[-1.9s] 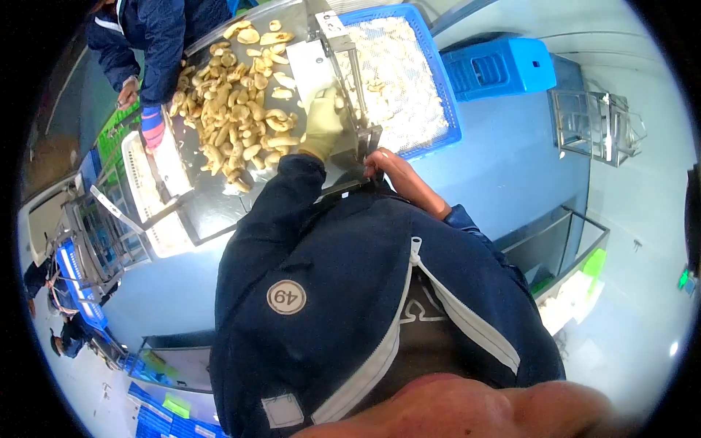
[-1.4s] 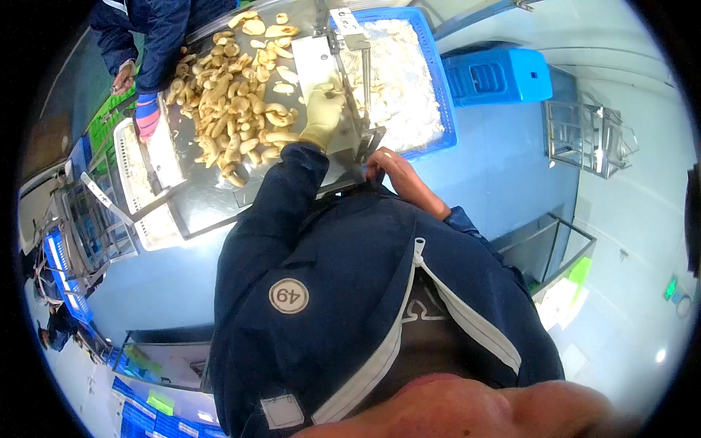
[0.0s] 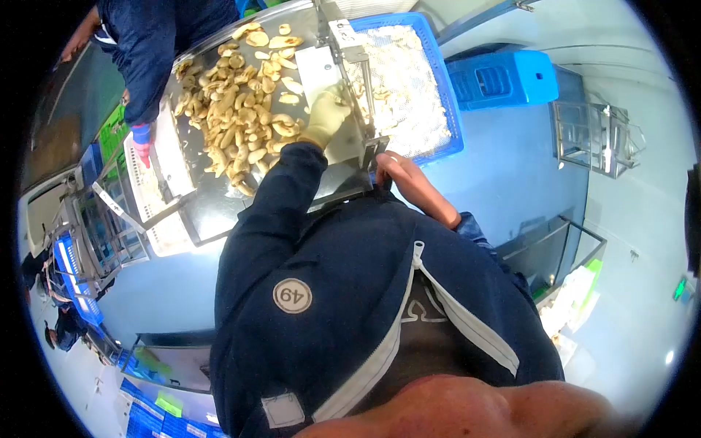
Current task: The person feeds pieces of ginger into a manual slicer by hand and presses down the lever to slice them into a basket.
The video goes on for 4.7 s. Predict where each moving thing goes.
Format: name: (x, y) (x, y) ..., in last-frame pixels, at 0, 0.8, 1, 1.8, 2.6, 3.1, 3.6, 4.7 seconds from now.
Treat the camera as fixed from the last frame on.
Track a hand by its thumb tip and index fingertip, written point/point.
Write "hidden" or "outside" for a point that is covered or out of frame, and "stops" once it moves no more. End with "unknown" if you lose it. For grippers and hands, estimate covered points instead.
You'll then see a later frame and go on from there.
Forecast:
metal slicer lever: (370, 109) (370, 106) (368, 108) (349, 118) (351, 112) (355, 118) (362, 111) (360, 110)
left hand: (349, 106)/(347, 90) (349, 104)/(346, 86) (346, 106)/(343, 86) (350, 101)/(352, 97) (304, 91)/(304, 77) (340, 93)/(338, 86) (340, 91)/(341, 87) (341, 91)/(336, 91)
right hand: (381, 160)/(379, 175) (380, 159)/(379, 174) (374, 171)/(374, 182) stops

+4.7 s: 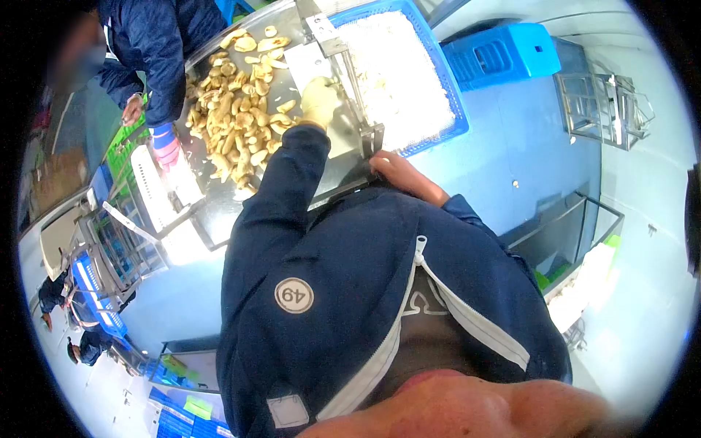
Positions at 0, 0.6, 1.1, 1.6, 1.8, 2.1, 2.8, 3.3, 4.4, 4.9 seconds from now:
peeled ginger piece: hidden hidden hidden hidden (313, 86) (333, 91) (336, 90) (338, 89) hidden hidden
left hand: (334, 84)/(330, 85) (335, 86)/(329, 84) (345, 79)/(349, 78) (286, 102)/(284, 101) (322, 87)/(320, 87) (335, 93)/(336, 93) (337, 91)/(335, 89) (336, 92)/(333, 88) (284, 115)/(282, 114) (330, 79)/(337, 69)

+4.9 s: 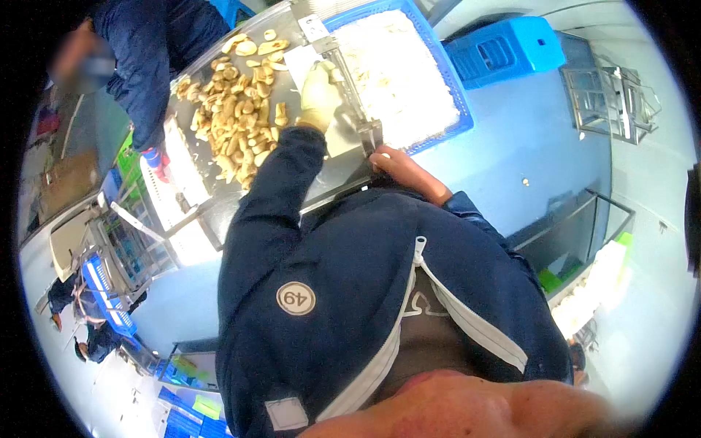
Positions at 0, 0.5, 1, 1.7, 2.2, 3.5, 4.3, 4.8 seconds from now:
peeled ginger piece: (334, 74) (335, 81) (332, 78) (337, 86) (338, 88) hidden hidden hidden
left hand: (327, 78)/(333, 68) (336, 91)/(332, 76) (332, 81)/(327, 71) (340, 95)/(337, 83) (340, 96)/(337, 85) (325, 88)/(325, 76) (335, 90)/(334, 89) (339, 93)/(336, 89)

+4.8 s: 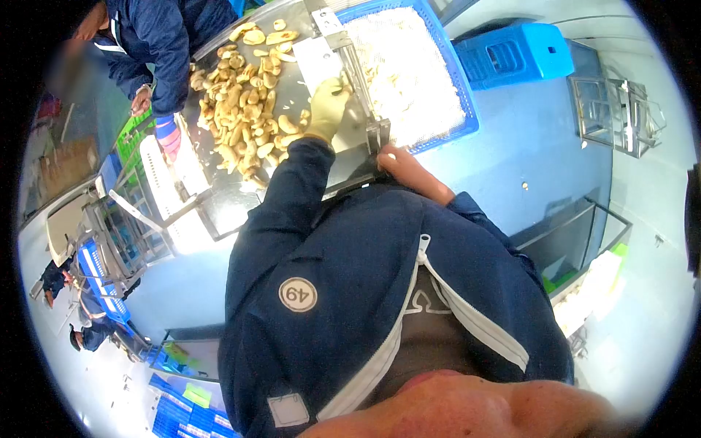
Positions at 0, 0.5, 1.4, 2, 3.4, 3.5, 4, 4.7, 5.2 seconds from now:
left hand: (348, 88)/(344, 84) (349, 91)/(345, 85) (347, 89)/(342, 82) (352, 86)/(349, 79) (336, 75)/(335, 75) (339, 75)/(338, 76) (339, 78)/(337, 78) (342, 81)/(341, 82) (343, 82)/(343, 85)

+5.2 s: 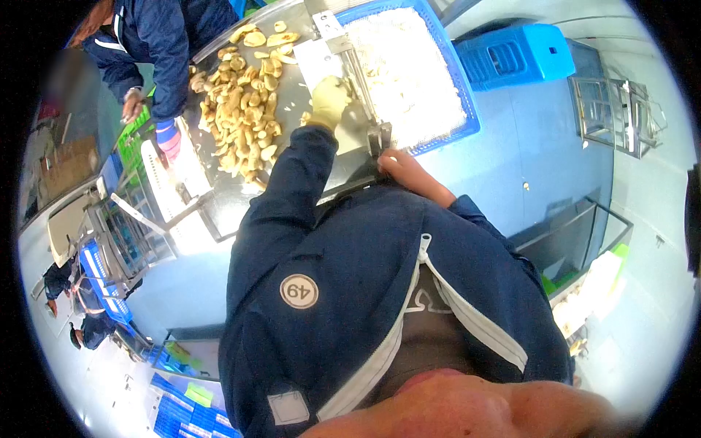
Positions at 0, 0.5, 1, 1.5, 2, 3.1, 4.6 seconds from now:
left hand: (344, 84)/(344, 87) (344, 86)/(344, 86) (345, 91)/(345, 89) (343, 90)/(339, 82) (359, 81)/(362, 74) (358, 96)/(351, 89) (350, 104)/(346, 80)
right hand: (381, 159)/(382, 167) (379, 159)/(380, 166) (381, 153)/(381, 163) (379, 160)/(380, 167) (381, 159)/(381, 168) (379, 153)/(379, 164) (377, 137)/(381, 155)

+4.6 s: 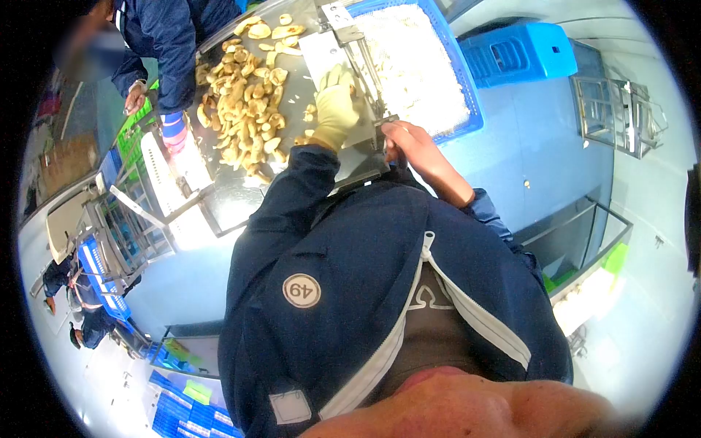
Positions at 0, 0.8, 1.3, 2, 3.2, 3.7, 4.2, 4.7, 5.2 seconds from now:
left hand: (356, 96)/(352, 72) (331, 71)/(335, 71) (359, 56)/(361, 51) (346, 90)/(341, 83) (356, 85)/(350, 81) stops
right hand: (385, 128)/(389, 146) (385, 133)/(386, 150) (393, 135)/(389, 149) (377, 85)/(375, 83) (392, 139)/(391, 154) (392, 147)/(389, 160) (389, 150)/(387, 162) (390, 151)/(388, 159) (392, 142)/(389, 155)

